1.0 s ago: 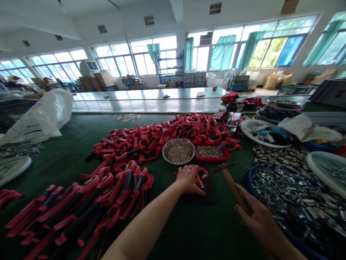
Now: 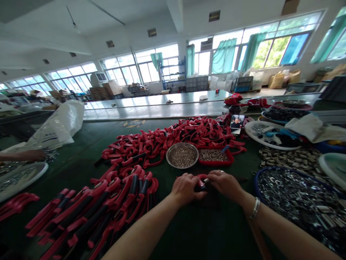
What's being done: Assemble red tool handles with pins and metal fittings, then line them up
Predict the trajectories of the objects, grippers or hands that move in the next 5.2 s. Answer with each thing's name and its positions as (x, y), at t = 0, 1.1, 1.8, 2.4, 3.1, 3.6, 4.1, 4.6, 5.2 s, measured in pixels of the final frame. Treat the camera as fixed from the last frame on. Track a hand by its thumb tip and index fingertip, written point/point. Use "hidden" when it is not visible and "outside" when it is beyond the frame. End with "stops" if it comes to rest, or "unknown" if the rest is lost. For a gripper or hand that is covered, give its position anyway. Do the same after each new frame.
blue-handled awl: (225, 149) (225, 146) (213, 167) (218, 170) (225, 146) stops
left hand: (206, 193)/(201, 178) (198, 174)/(193, 167) (198, 174)/(193, 168) (197, 174)/(193, 167) (187, 163)/(186, 161) (185, 161)/(184, 161) (186, 157)/(184, 159) (197, 174)/(199, 173) (197, 174)/(199, 172)
right hand: (212, 181)/(205, 176) (220, 146)/(227, 148) (207, 165)/(209, 167) (210, 166)/(213, 169) (221, 145)/(224, 145) unknown

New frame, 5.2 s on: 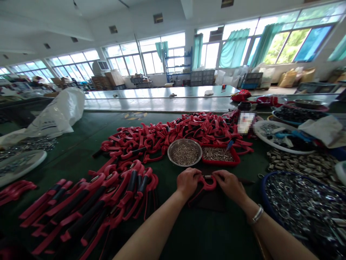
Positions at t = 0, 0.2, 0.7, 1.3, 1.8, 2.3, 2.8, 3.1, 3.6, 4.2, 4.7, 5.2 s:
left hand: (200, 174)/(202, 173) (200, 174)/(201, 173) (200, 172)/(201, 172) (205, 172)/(203, 172) (203, 175)/(202, 173) (196, 179)/(197, 177) (196, 180)/(195, 179) (193, 179)/(195, 178) (204, 178)/(203, 178) (204, 179)/(204, 180) (205, 181)/(204, 180) (204, 181)/(207, 179)
right hand: (214, 174)/(211, 174) (215, 174)/(212, 175) (216, 177)/(213, 180) (203, 172)/(201, 172) (206, 175)/(205, 177) (204, 181)/(203, 182) (206, 180)/(205, 182) (208, 181)/(204, 180) (213, 191)/(205, 183) (215, 195)/(207, 184) (215, 194)/(207, 184) (229, 201)/(223, 187)

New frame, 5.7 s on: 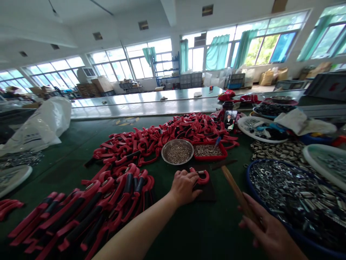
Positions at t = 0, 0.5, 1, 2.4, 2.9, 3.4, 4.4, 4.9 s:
red and black tool handle: (201, 180) (200, 179) (200, 179) (196, 179) (139, 176) (104, 185) hidden hidden
wooden-handled hammer: (239, 196) (231, 181) hidden (218, 186) (238, 187) (235, 186) (233, 200) (233, 200)
red and black tool handle: hidden hidden hidden hidden hidden hidden (160, 132) (203, 177)
left hand: (202, 191)/(201, 177) (198, 191)/(200, 176) (196, 189)/(200, 176) (194, 191)/(190, 171) (144, 188)/(137, 168) (114, 186)/(103, 184) (165, 129)/(165, 129) (211, 178)/(206, 180)
right hand: (244, 211)/(242, 191) (248, 202)/(239, 183) unknown

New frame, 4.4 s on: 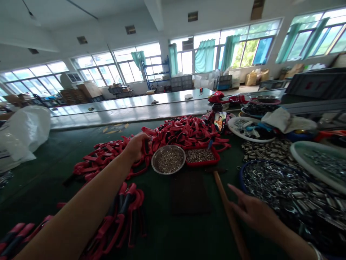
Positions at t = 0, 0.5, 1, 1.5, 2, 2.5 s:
red and black tool handle: (146, 141) (197, 186) stops
left hand: (152, 138)/(152, 138) (205, 187)/(200, 189) (202, 188)/(197, 188) stops
right hand: (234, 199)/(230, 183) (301, 208)/(293, 200) (305, 219)/(294, 211) (298, 197)/(293, 195) (294, 183)/(292, 182) (290, 176)/(291, 183)

